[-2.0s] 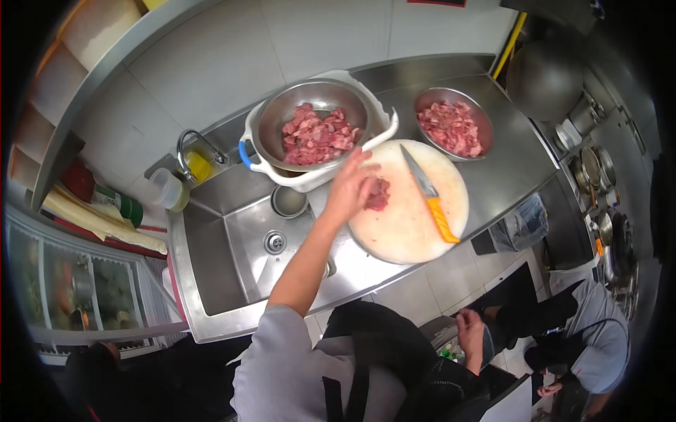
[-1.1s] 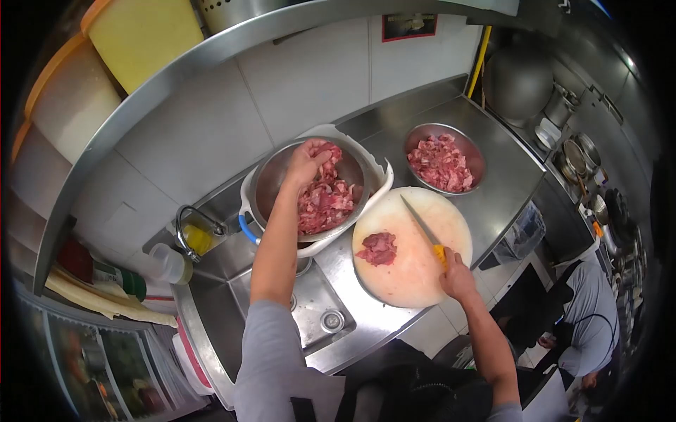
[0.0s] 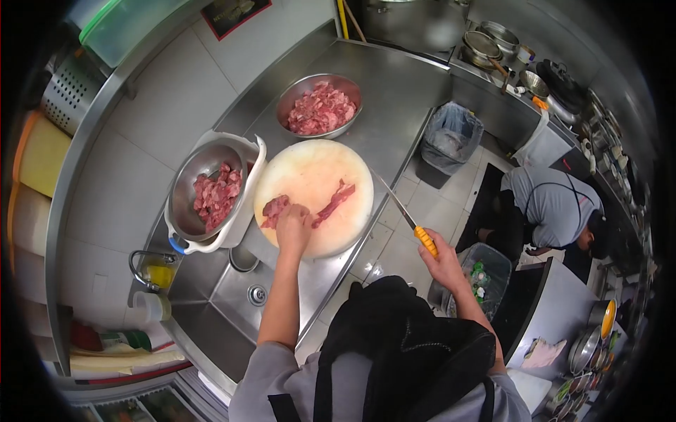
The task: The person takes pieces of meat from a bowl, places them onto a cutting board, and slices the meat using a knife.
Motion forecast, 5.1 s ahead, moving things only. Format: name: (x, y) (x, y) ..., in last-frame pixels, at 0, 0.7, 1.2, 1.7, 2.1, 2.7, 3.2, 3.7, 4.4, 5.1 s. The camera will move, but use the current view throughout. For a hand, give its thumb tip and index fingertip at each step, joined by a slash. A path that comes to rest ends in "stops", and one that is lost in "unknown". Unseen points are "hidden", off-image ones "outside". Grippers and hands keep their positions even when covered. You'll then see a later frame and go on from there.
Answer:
knife with orange handle: (408, 217) (440, 243) (419, 239) (401, 236) (391, 234) (385, 234) (378, 237) (365, 239) (357, 238) (350, 243)
long strip of raw meat: (334, 204) (336, 186) (340, 200) stops
left hand: (309, 216)/(305, 214) (331, 170)/(332, 165) (321, 217)/(316, 218) (329, 217)/(325, 210) (326, 218)/(320, 206) (333, 212)/(325, 209) (321, 220)/(317, 216) (331, 218)/(325, 215) (327, 210)/(321, 207) (323, 216)/(321, 215)
right hand: (422, 249)/(426, 229) (445, 276)/(452, 259) (429, 271)/(435, 254) (415, 266)/(421, 248) (406, 264)/(412, 250) (399, 263)/(405, 251) (394, 264)/(398, 250) (382, 263)/(387, 251) (377, 266)/(383, 251) (372, 273)/(378, 259)

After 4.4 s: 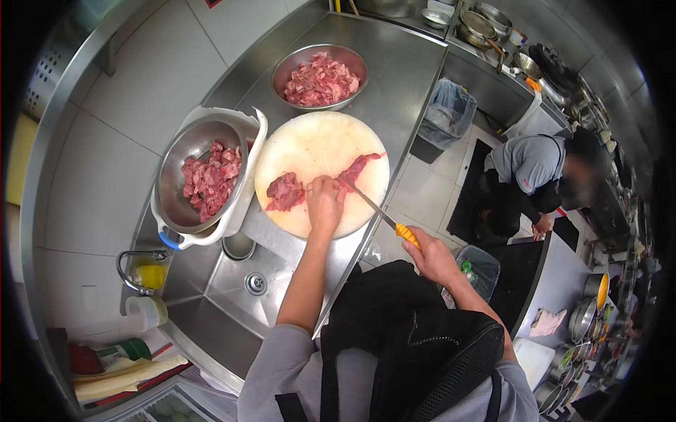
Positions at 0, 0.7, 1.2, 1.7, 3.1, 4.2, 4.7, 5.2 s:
knife with orange handle: (384, 216) (377, 222) (375, 221) (377, 213) (368, 187) (388, 192) (381, 175) (406, 197)
long strip of raw meat: (352, 172) (352, 174) (353, 175) (352, 172) (349, 165) (348, 167) (347, 154) (352, 155)
left hand: (342, 187)/(336, 184) (338, 194)/(336, 192) (340, 196)/(339, 195) (337, 193)/(335, 193) (334, 187)/(334, 186) (331, 190)/(331, 189) (329, 195)/(327, 197) (308, 136)/(303, 134)
right hand: (407, 244)/(410, 229) (402, 252)/(405, 237) (397, 254)/(406, 246) (403, 240)/(409, 230) (396, 208)/(404, 201) (421, 210)/(427, 201) (411, 192)/(418, 185) (434, 226)/(438, 216)

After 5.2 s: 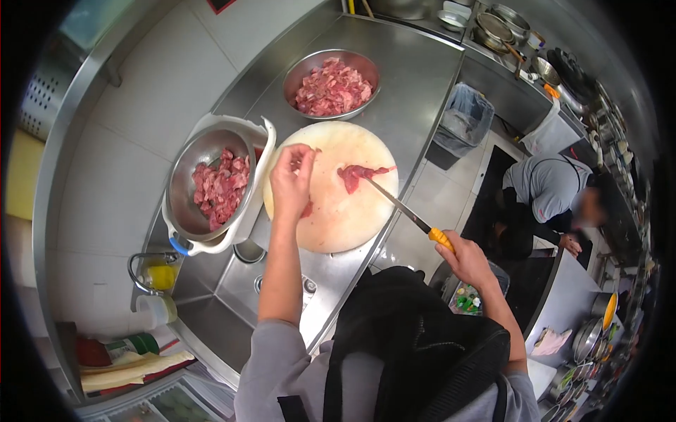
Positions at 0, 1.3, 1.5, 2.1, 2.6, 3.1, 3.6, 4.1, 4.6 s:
knife with orange handle: (413, 216) (438, 220) (437, 222) (434, 223) (440, 228) (443, 212) (418, 218) (393, 229) (386, 229)
long strip of raw meat: (357, 174) (365, 156) (374, 163) (369, 178) (367, 180) (386, 148) (364, 191) stops
left hand: (312, 154)/(307, 152) (351, 146)/(350, 140) (347, 170)/(338, 155) (367, 188)/(365, 176) (354, 198)/(352, 187) (372, 138)/(380, 145) (349, 208)/(351, 216) (343, 211)/(339, 217) (346, 212)/(340, 216)
right hand: (439, 248)/(444, 237) (457, 254)/(461, 244) (457, 256)/(460, 244) (455, 255)/(460, 243) (458, 260)/(462, 251) (457, 244)/(460, 232) (437, 245)/(441, 235) (414, 254)/(423, 246) (414, 255)/(423, 247)

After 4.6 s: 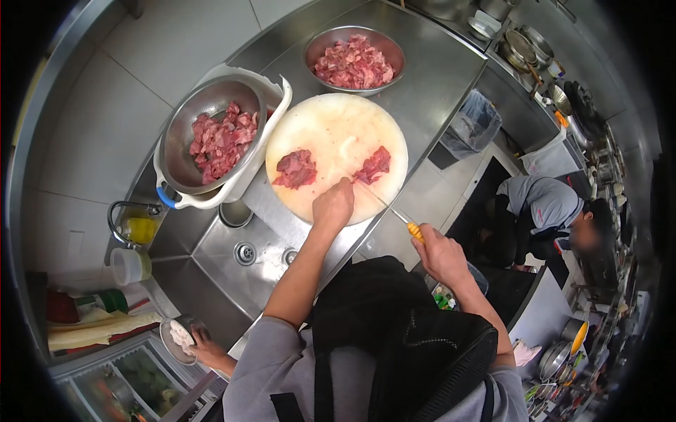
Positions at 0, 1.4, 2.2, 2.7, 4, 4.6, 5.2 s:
knife with orange handle: (393, 210) (418, 209) (405, 189) (421, 199) (416, 200) (423, 185) (423, 200)
long strip of raw meat: (373, 167) (371, 169) (366, 179) (367, 175) (372, 188) (371, 178) (371, 172)
left hand: (352, 186)/(345, 189) (351, 192)/(345, 191) (349, 187)/(346, 183) (347, 186)/(343, 178) (350, 205)/(340, 185) (362, 210)/(359, 195) (354, 188)/(347, 183)
right hand: (417, 240)/(427, 234) (437, 239)/(443, 231) (432, 221)/(434, 212) (443, 232)/(445, 219) (437, 229)/(436, 210) (445, 220)/(446, 201) (441, 232)/(441, 212)

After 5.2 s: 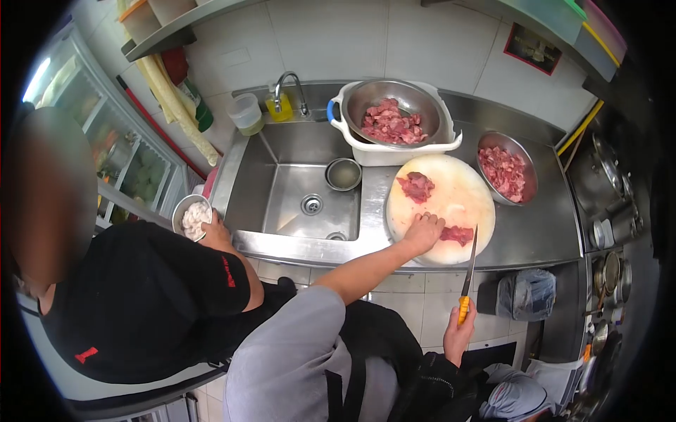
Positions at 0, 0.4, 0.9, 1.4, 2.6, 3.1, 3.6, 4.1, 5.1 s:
knife with orange handle: (468, 277) (461, 269) (462, 266) (471, 275) (471, 271) (458, 270) (453, 248) (461, 254) (463, 253)
right hand: (457, 308)/(469, 298) (451, 303)/(463, 293) (453, 297)/(464, 287) (464, 306)/(476, 297) (466, 304)/(477, 294) (461, 298)/(470, 285) (461, 281)/(468, 270) (470, 287)/(475, 278) (468, 283)/(475, 275)

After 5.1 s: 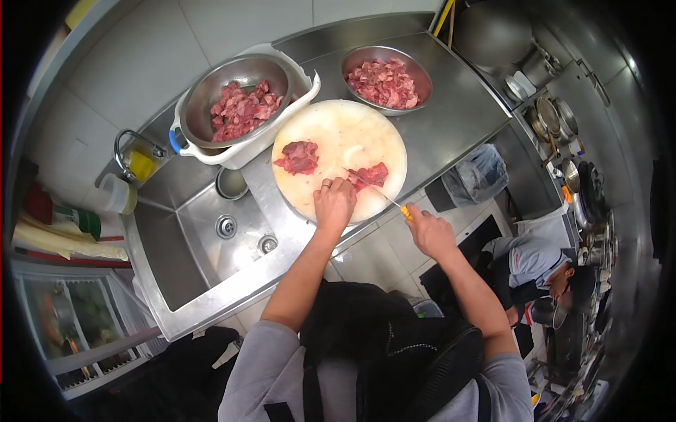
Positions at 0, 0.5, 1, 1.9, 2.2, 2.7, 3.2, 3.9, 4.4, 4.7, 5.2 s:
knife with orange handle: (386, 196) (388, 200) (380, 189) (399, 215) (391, 210) (384, 199) (381, 199) (398, 190) (445, 226) (457, 248) (433, 233)
long strip of raw meat: (369, 176) (371, 176) (372, 175) (372, 177) (370, 177) (363, 176) (363, 176) (364, 175) (364, 175) (364, 175) (341, 175)
small sliver of raw meat: hidden hidden hidden hidden hidden (351, 189) (346, 194) (325, 186) (393, 5) hidden hidden
left hand: (350, 189)/(349, 191) (354, 187)/(350, 186) (359, 184)/(358, 183) (358, 193)/(355, 188) (356, 191)/(354, 189) (348, 195)/(346, 195) (342, 200)/(340, 198) (325, 180)/(325, 181) (400, 9)/(395, 8) (392, 108)/(394, 103) (341, 166)/(345, 168)
right hand: (409, 223)/(412, 210) (409, 228)/(411, 215) (409, 218)/(411, 204) (418, 242)/(420, 226) (411, 235)/(415, 222) (410, 223)/(414, 214) (408, 226)/(412, 217) (422, 220)/(422, 207) (452, 259)/(456, 245) (457, 279)/(464, 268) (441, 266)/(445, 252)

